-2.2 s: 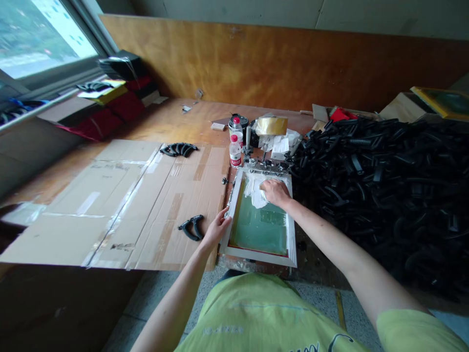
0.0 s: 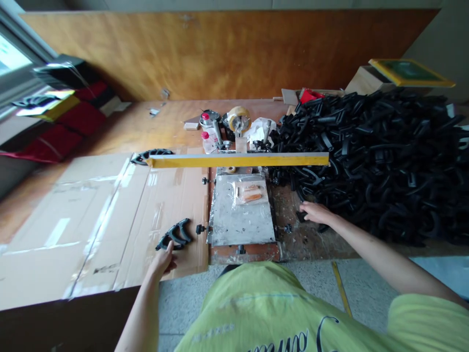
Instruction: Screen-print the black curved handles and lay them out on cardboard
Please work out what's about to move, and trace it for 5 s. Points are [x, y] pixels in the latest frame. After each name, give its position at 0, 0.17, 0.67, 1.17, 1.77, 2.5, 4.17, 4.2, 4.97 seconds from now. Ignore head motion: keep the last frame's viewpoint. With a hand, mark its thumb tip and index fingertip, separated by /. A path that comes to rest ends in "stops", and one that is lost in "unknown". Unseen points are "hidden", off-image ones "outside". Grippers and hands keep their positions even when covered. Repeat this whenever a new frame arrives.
screen-printing frame with green mesh: [240, 160] [240, 160] [246, 158] [244, 202] [245, 209] [246, 199] [256, 161] stops
black curved handle: [302, 215] [280, 190] [244, 193] hidden hidden hidden [165, 251] stops
black curved handle: hidden hidden hidden hidden hidden hidden [301, 178] [301, 178] [240, 190]
left hand: [175, 243]/[176, 258] [177, 227]/[176, 237] [177, 155]/[189, 160] [196, 199]/[203, 196] [213, 216]/[209, 208] [197, 191]/[204, 191] [161, 242]/[165, 250] [162, 238]/[166, 245] [182, 152]/[193, 165]
right hand: [304, 215]/[300, 212] [276, 194]/[275, 189] [245, 196]/[240, 194] unknown

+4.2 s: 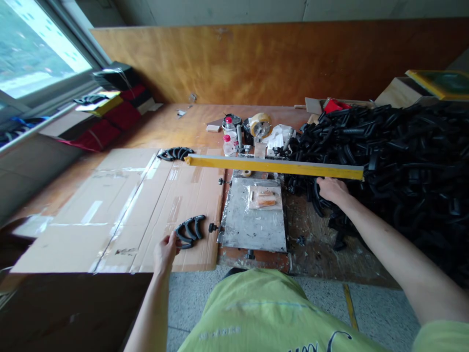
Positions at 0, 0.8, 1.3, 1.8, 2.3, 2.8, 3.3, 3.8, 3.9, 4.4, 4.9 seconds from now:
screen-printing frame with green mesh: [273, 167] [273, 164] [264, 201] [259, 213] [259, 214] [265, 202] [278, 157] stops
small ink squeegee: hidden hidden hidden [257, 183] [257, 201] hidden hidden hidden hidden hidden hidden
black curved handle: [197, 226] [197, 226] [197, 226] [197, 226] [197, 226] [197, 226] [197, 226] [178, 233] [178, 229] [175, 227] [177, 223]
black curved handle: [179, 243] [177, 244] [175, 245] [175, 245] [175, 245] [175, 245] [175, 245] [175, 245] [175, 245] [171, 244] [168, 240]
black curved handle: [320, 190] [255, 194] hidden hidden hidden hidden [258, 198] [168, 263] [173, 259] [165, 255] [163, 251]
left hand: [178, 230]/[180, 238] [210, 153]/[217, 165] [213, 185]/[223, 187] [228, 213]/[222, 205] [227, 214]/[224, 206] [216, 187]/[223, 186] [243, 205]/[248, 207] [173, 254]/[185, 258] [173, 254]/[184, 260] [188, 244]/[185, 242] [187, 238]/[185, 240]
right hand: [320, 188]/[315, 183] [256, 200]/[252, 192] unknown

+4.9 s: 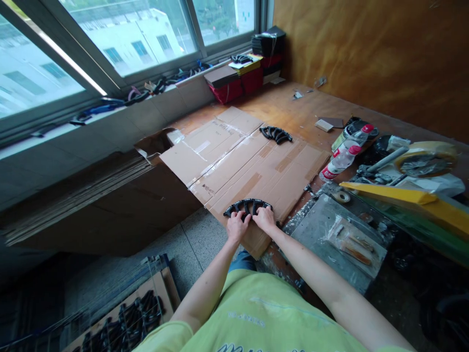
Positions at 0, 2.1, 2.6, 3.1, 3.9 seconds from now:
screen-printing frame with green mesh: [410, 212] [410, 212] [410, 212] [349, 251] [334, 253]
black curved handle: [265, 207] hidden hidden [285, 152] [285, 152]
black curved handle: [256, 205] hidden hidden [277, 148] [277, 148]
black curved handle: [247, 206] hidden hidden [272, 146] [272, 146]
black curved handle: [239, 207] hidden hidden [268, 145] [268, 145]
black curved handle: [231, 212] [255, 143] stops
black curved handle: hidden [425, 320] [354, 242] hidden hidden
right hand: [255, 216]/[258, 214] [419, 324]/[412, 313] [351, 244]/[347, 231] unknown

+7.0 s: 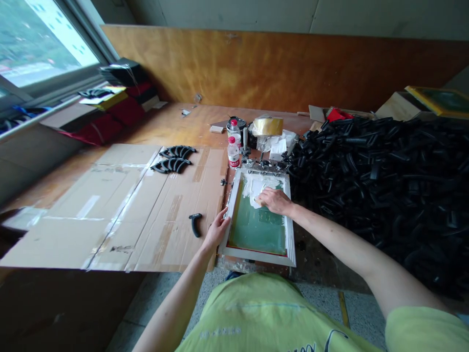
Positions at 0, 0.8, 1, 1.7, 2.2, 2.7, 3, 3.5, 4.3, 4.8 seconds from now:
screen-printing frame with green mesh: [259, 216] [267, 207] [281, 181] [280, 170] [280, 170] [267, 208] [260, 216] [260, 216] [279, 179] [274, 171]
small ink squeegee: [258, 202] hidden hidden hidden hidden hidden [260, 173] [263, 197] hidden hidden
black curved handle: hidden hidden [266, 199] [183, 227] [186, 227] stops
black curved handle: hidden hidden hidden hidden [274, 199] hidden hidden hidden [266, 199] [230, 220]
left hand: [230, 217]/[228, 209] [218, 189]/[228, 190] [217, 167]/[228, 167] [190, 224]/[193, 237] [206, 194]/[209, 198] [218, 192]/[228, 191] [230, 216]/[225, 207] [230, 217]/[228, 210] [218, 167]/[227, 168] [225, 221]/[231, 228]
right hand: [264, 198]/[262, 201] [290, 162]/[291, 155] [294, 179]/[292, 176] [312, 197]/[308, 196] [279, 202]/[275, 199] unknown

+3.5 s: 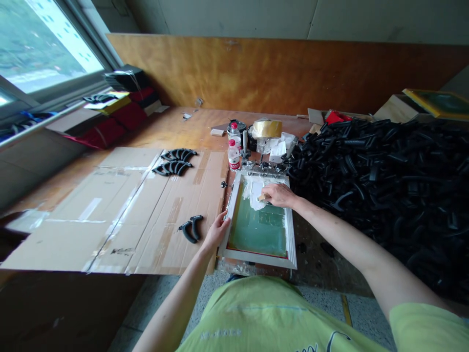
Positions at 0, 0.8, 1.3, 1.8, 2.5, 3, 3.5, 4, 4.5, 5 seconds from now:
screen-printing frame with green mesh: [259, 218] [278, 180] [272, 172] [272, 172] [267, 201] [260, 218] [260, 218] [278, 184] [271, 172] [271, 172]
black curved handle: hidden [266, 201] [229, 222] [185, 237] stops
black curved handle: hidden hidden hidden [311, 195] hidden hidden hidden [265, 201] [235, 222] [179, 240]
left hand: [230, 219]/[228, 212] [218, 169]/[227, 170] [225, 223]/[231, 230] [192, 234]/[187, 249] [215, 183]/[228, 185] [230, 216]/[228, 209] [231, 216]/[228, 209] [217, 169]/[228, 169] [232, 222]/[240, 229] [185, 241]/[186, 255]
right hand: [265, 200]/[264, 202] [290, 181]/[290, 180] [265, 216]/[262, 216] [302, 196]/[306, 193] [287, 193]/[283, 192] [263, 196]/[261, 196] [263, 203]/[260, 203] [292, 179]/[290, 178] [259, 217]/[256, 216] [306, 195]/[306, 189]

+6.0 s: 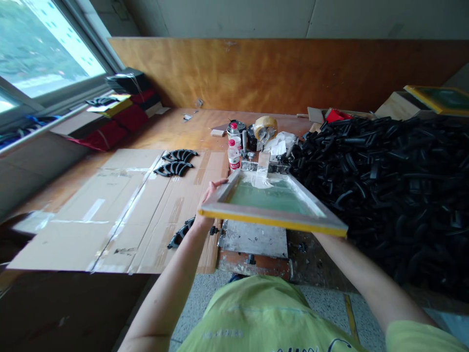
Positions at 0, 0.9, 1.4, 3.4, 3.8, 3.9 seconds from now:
screen-printing frame with green mesh: [268, 199] [260, 219] [263, 214] [287, 163] stops
left hand: [214, 184]/[227, 183] [230, 219]/[227, 211] [222, 202]/[227, 198] [179, 251]/[181, 256] [194, 243]/[189, 237] [195, 240]/[191, 234]

